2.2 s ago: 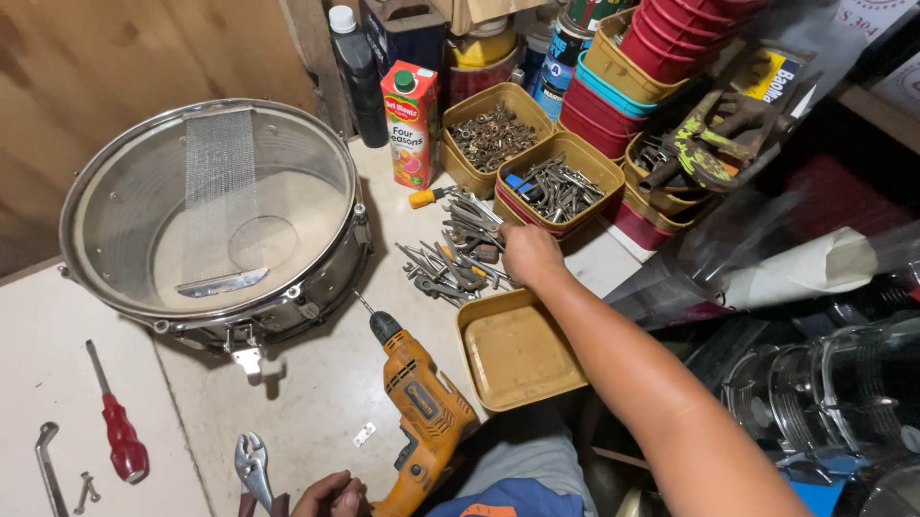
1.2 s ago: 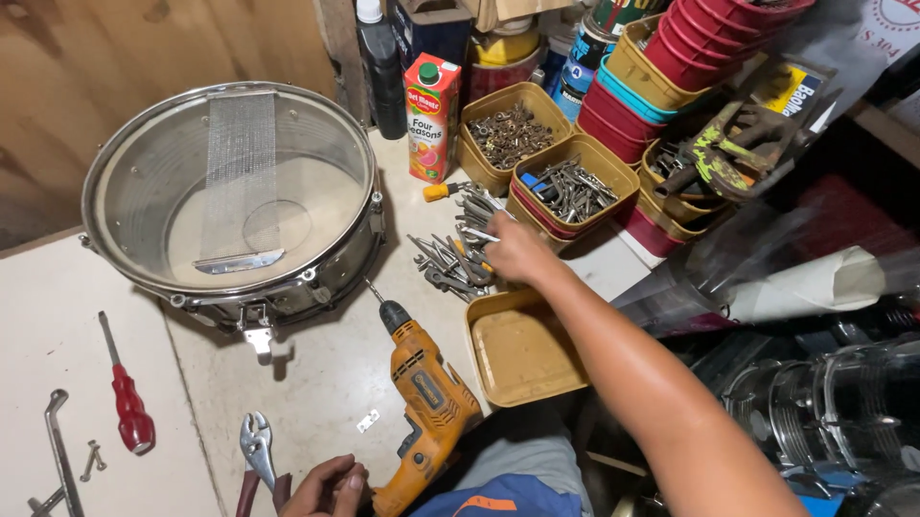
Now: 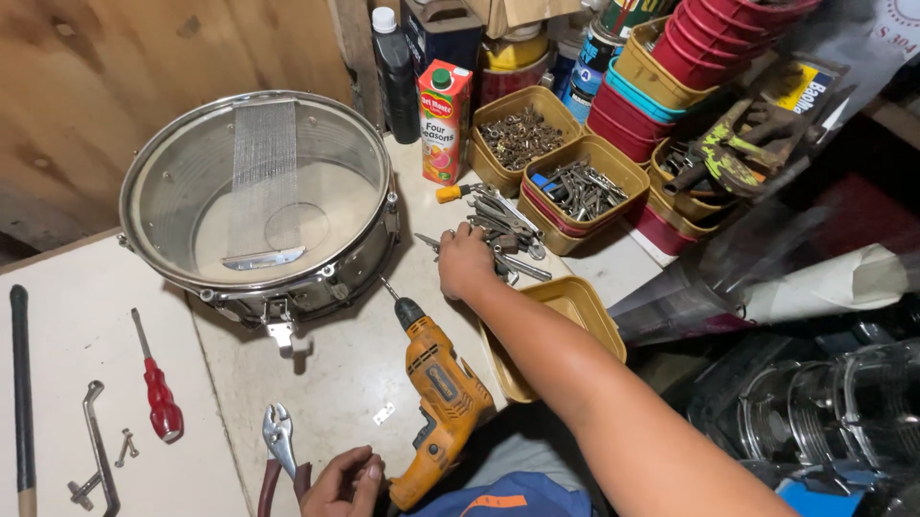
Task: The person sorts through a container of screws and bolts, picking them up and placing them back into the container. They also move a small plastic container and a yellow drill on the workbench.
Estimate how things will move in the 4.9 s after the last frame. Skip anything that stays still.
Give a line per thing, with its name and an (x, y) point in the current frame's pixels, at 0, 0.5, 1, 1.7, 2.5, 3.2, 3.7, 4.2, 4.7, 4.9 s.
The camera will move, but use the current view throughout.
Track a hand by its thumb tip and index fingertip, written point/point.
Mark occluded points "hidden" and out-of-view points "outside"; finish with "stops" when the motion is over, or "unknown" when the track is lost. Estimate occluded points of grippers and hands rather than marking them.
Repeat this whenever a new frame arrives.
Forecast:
bunch of metal keys and small wrenches: (446, 253) (448, 248) (472, 186) (523, 354) stops
bunch of metal bits with an orange-handled tool: (483, 260) (483, 260) (483, 260) (483, 260) (483, 260) (483, 260) (461, 258) (474, 251) (474, 208) (513, 153)
right hand: (450, 276)/(453, 241) (450, 264)/(451, 239) (466, 220)/(474, 192) (557, 365)/(524, 333) (561, 329)/(539, 308) (490, 275)/(490, 224) (457, 278)/(469, 240) (476, 258)/(474, 247) (472, 228)/(481, 210) (505, 188)/(503, 169)

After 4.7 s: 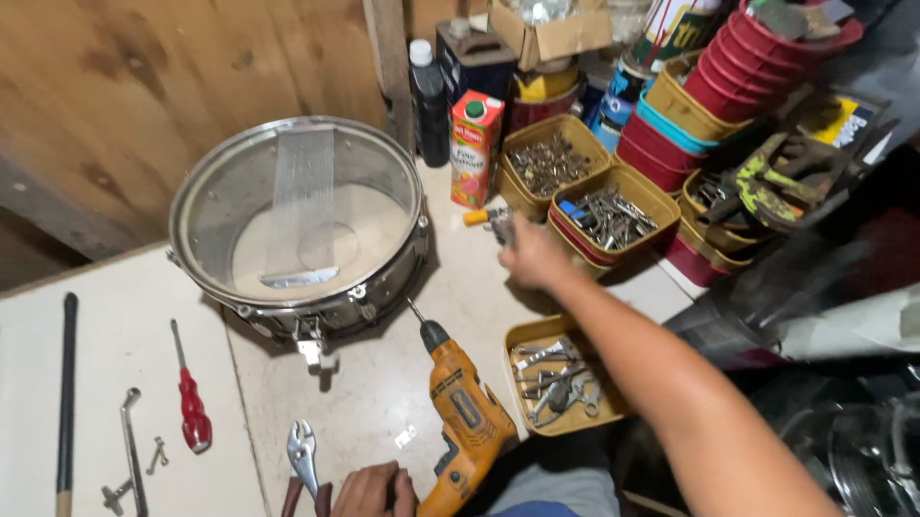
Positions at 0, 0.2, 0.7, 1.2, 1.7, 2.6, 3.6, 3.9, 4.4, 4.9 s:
bunch of metal bits with an orange-handled tool: (505, 233) (546, 181) (538, 350) (550, 363) (552, 386) stops
bunch of steel wrenches: (525, 242) (525, 242) (525, 242) (525, 242) (525, 242) (525, 242) (491, 257) (489, 263) (511, 241) (541, 363)
right hand: (502, 251)/(510, 234) (536, 214)/(535, 195) (565, 367)/(539, 350) (565, 383)/(534, 354) (588, 352)/(562, 330) (529, 285)/(536, 252) (508, 280)/(514, 255) (515, 278)/(516, 255) (540, 272)/(529, 253) (586, 374)/(554, 333)

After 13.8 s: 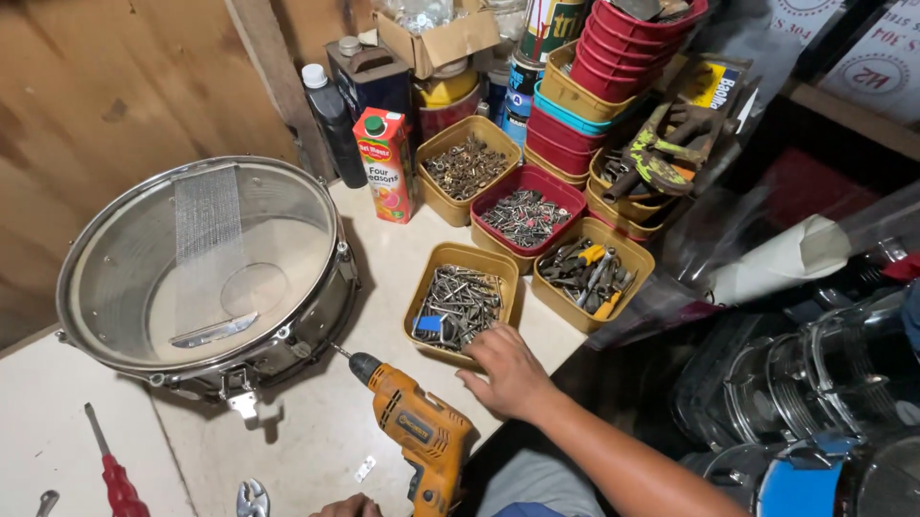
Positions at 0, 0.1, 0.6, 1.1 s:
tan tub of bolts with a blue piece: (460, 303) (462, 302) (508, 334) (506, 336)
right hand: (460, 372)/(470, 355) (473, 366)/(472, 349) (460, 426)/(459, 400) (574, 314)/(569, 306)

